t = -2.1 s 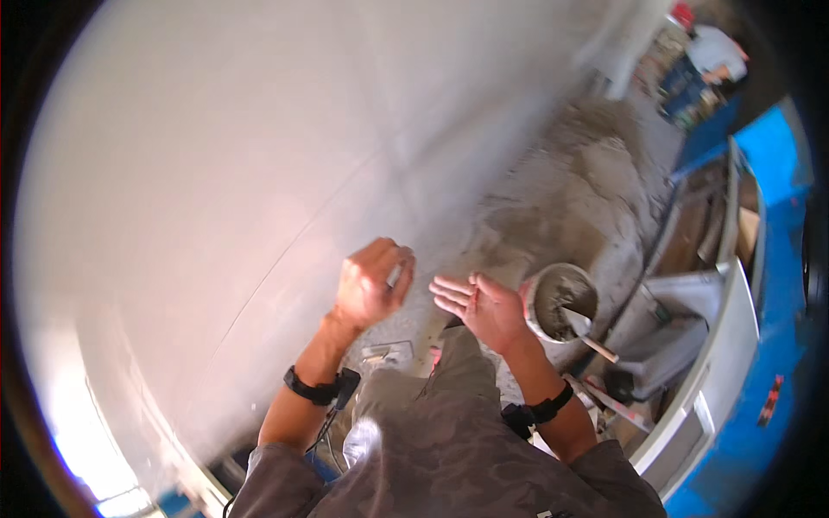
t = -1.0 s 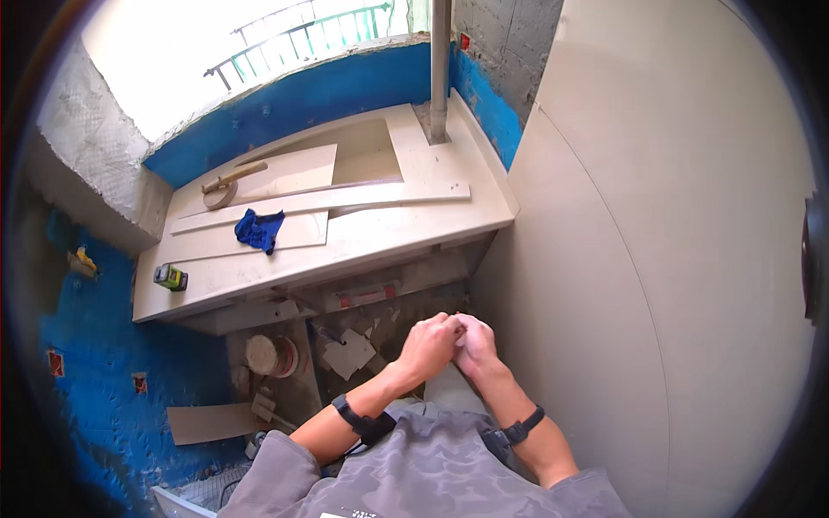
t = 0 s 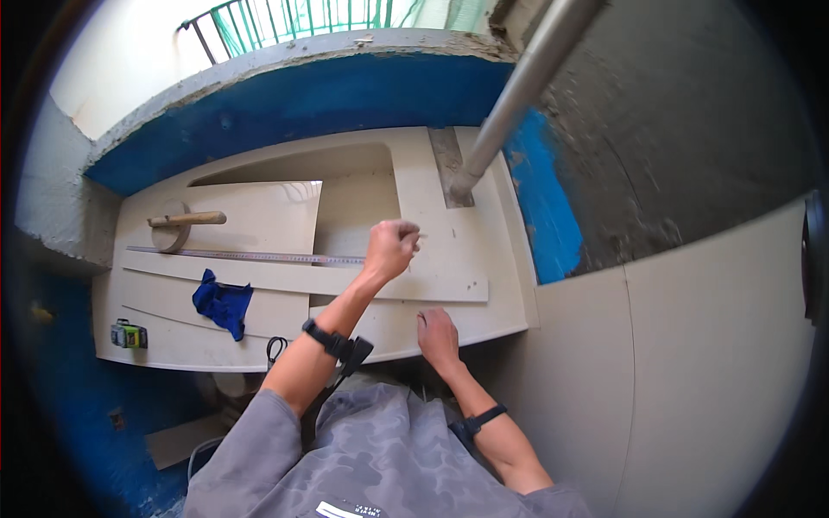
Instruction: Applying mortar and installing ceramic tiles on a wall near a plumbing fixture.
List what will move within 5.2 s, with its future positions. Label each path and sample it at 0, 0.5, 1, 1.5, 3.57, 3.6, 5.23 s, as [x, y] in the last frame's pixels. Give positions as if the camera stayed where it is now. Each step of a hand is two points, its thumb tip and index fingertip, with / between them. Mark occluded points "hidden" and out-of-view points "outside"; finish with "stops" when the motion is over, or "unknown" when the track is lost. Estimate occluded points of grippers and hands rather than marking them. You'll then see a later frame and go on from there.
narrow cream tile strip: [516, 240] [516, 240] [513, 193] [515, 196] [512, 193] [510, 192] [510, 228]
left hand: [415, 232]/[418, 231] [469, 148]/[465, 151] [481, 152]/[481, 151] [482, 155]/[482, 152] [479, 156]/[483, 152] [478, 156]/[481, 152] [472, 121]/[477, 111]
right hand: [419, 317]/[422, 316] [533, 184]/[533, 178] [494, 118]/[489, 115] [496, 128]/[489, 124] [498, 122]/[489, 118] [497, 119]/[488, 115] [519, 327]/[513, 331]

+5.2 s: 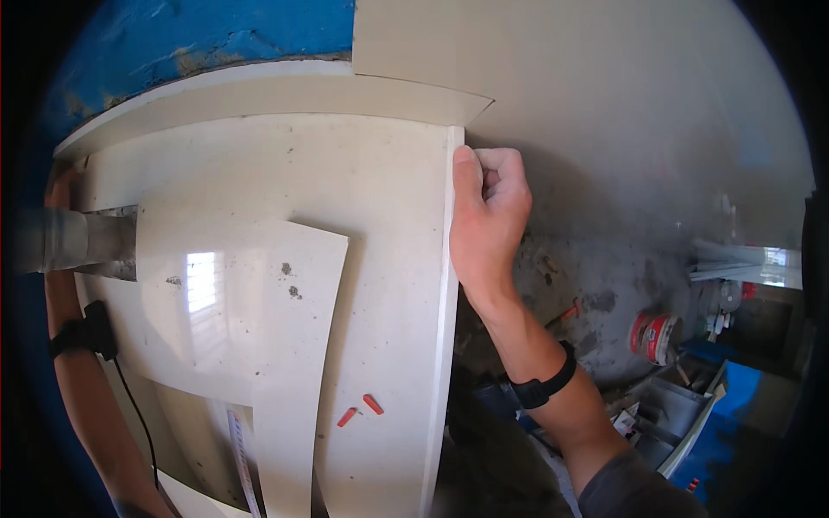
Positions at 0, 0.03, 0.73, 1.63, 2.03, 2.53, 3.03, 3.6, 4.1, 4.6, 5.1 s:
narrow cream tile strip: [266, 93] [266, 92] [268, 86] [274, 87] [276, 83] [250, 72] [223, 82] [251, 79] [274, 58] [272, 68] [264, 70]
red tile wedge: [373, 404] [373, 404] [373, 404] [373, 404] [373, 404] [373, 404] [381, 394] [391, 381] [446, 178] [424, 131] [428, 127]
red tile wedge: hidden hidden [86, 159] [90, 158] [115, 145] hidden hidden [89, 155] [83, 153] hidden hidden
left hand: [87, 142]/[83, 130] [88, 142]/[83, 129] [96, 134]/[92, 116] [88, 164]/[84, 140] [102, 155]/[91, 138] [86, 163]/[81, 144] [95, 163]/[69, 154] [88, 159]/[72, 144] [89, 178]/[75, 152] [77, 165]/[69, 153] [78, 169]/[67, 156]
right hand: [463, 151]/[467, 167] [461, 151]/[466, 168] [475, 115]/[509, 158] [473, 123]/[513, 164] [470, 131]/[493, 164] [245, 272]/[238, 257] [355, 399]/[364, 386] [415, 383]/[397, 374] [470, 194]/[456, 180] [452, 151]/[443, 136] [448, 142]/[448, 132]

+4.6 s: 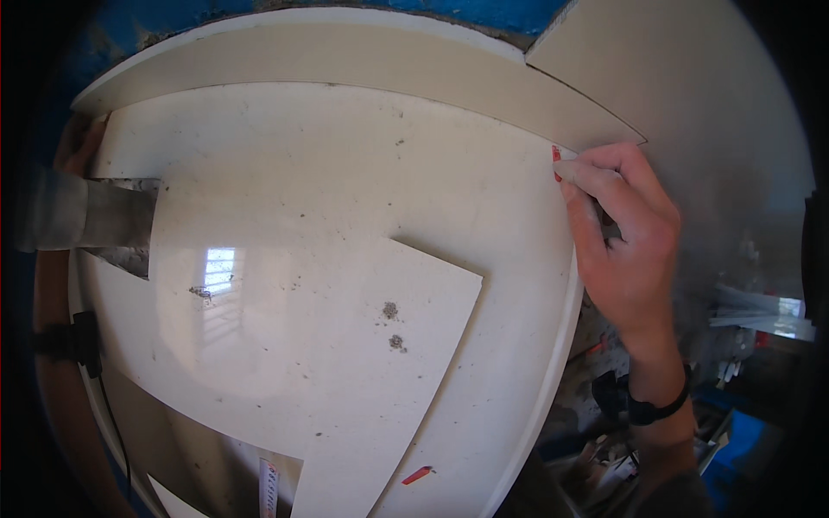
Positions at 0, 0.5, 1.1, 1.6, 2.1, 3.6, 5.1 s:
narrow cream tile strip: [343, 52] [333, 53] [332, 55] [311, 57] [264, 49] [155, 45] [157, 43]
red tile wedge: [557, 158] [558, 153] [558, 151] [542, 142] hidden hidden hidden
left hand: [101, 122]/[95, 108] [102, 127]/[92, 111] [102, 126]/[92, 110] [95, 128]/[88, 113] [96, 132]/[101, 102] [91, 123]/[102, 86] [89, 119]/[97, 85]
right hand: [578, 186]/[577, 169] [573, 175]/[577, 164] [569, 168]/[577, 173] [557, 164]/[566, 165] [203, 118]/[210, 103] [133, 114]/[112, 119] [130, 121]/[116, 116]

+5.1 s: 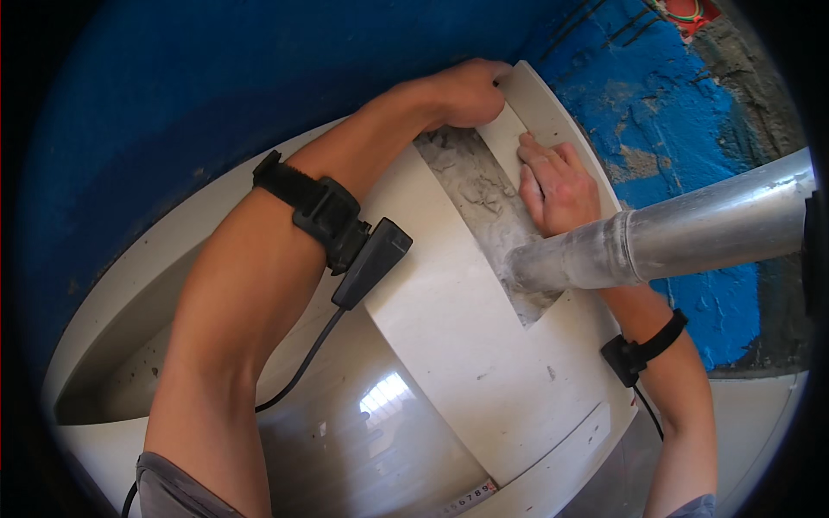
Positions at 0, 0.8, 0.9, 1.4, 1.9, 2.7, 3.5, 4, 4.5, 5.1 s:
narrow cream tile strip: [605, 201] [590, 200] [587, 198] [577, 212] [579, 216] [581, 220] [583, 221] [606, 281] stops
left hand: [497, 93]/[511, 74] [515, 136]/[509, 128] [518, 144]/[511, 138] [514, 142]/[505, 140] [511, 138]/[498, 133] [499, 130]/[499, 125] [498, 122]/[494, 121] [490, 109]/[495, 99] [492, 119]/[480, 104] [499, 148]/[496, 113]
right hand: [528, 174]/[525, 151] [547, 96]/[525, 75] [541, 93]/[520, 72] [541, 85]/[518, 70] [542, 85]/[523, 72] [538, 85]/[526, 75] [540, 84]/[527, 72] [577, 81]/[547, 61] [684, 217]/[680, 201] [627, 430]/[618, 440]

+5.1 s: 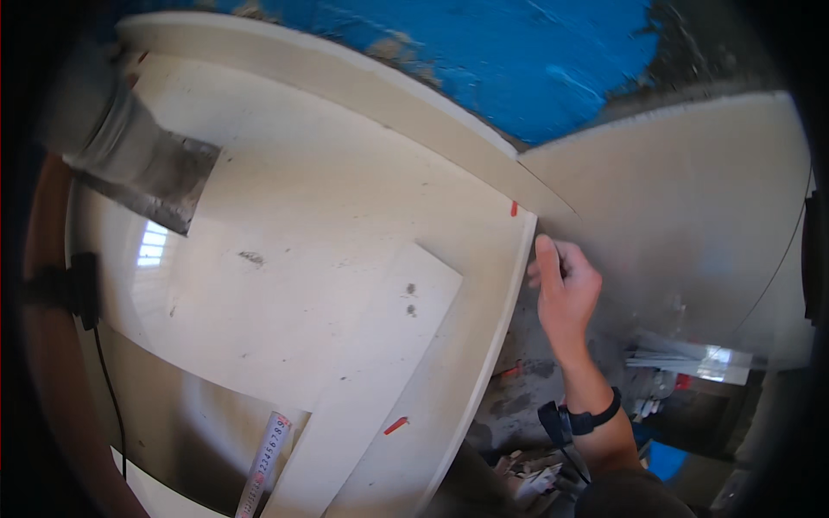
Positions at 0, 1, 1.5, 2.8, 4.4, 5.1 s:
narrow cream tile strip: [369, 91] [356, 102] [358, 98] [349, 91] [354, 97] [341, 74]
left hand: [175, 72]/[168, 48] [131, 83]/[127, 62] [134, 82]/[129, 60] [143, 82]/[133, 54] [137, 86]/[132, 63] [106, 112]/[114, 100]
right hand: [546, 244]/[545, 260] [536, 217]/[545, 240] [538, 202]/[553, 243] [547, 218]/[559, 249] [551, 220]/[566, 264] [526, 211]/[539, 239]

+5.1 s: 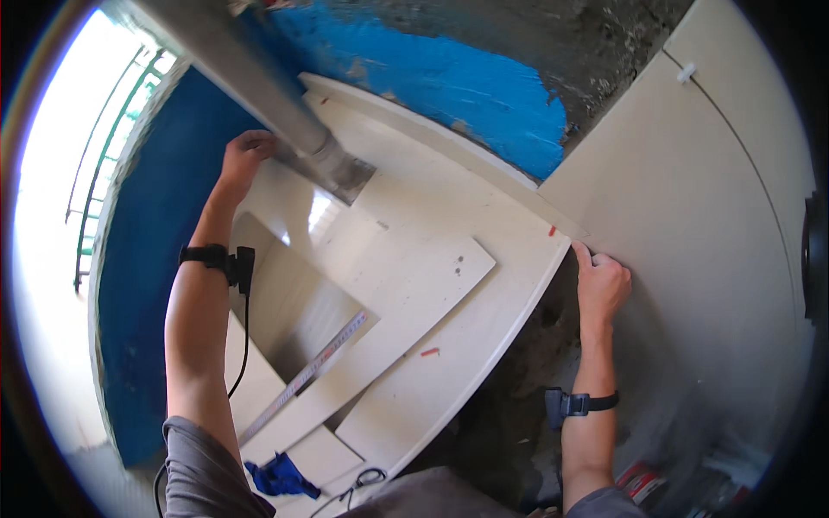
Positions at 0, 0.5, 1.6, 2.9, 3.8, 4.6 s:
long cream tile offcut: [337, 386] [337, 386] [337, 386] [291, 426] [302, 453] [452, 452]
left hand: [268, 144]/[273, 136] [176, 315]/[176, 303] [423, 168]/[430, 172] [286, 454]/[294, 450] [232, 478]/[238, 466] [184, 512]/[192, 481]
right hand: [578, 242]/[591, 268] [571, 240]/[582, 262] [583, 244]/[591, 270] [417, 360]/[381, 334] [417, 410]/[393, 413] [645, 454]/[666, 428]

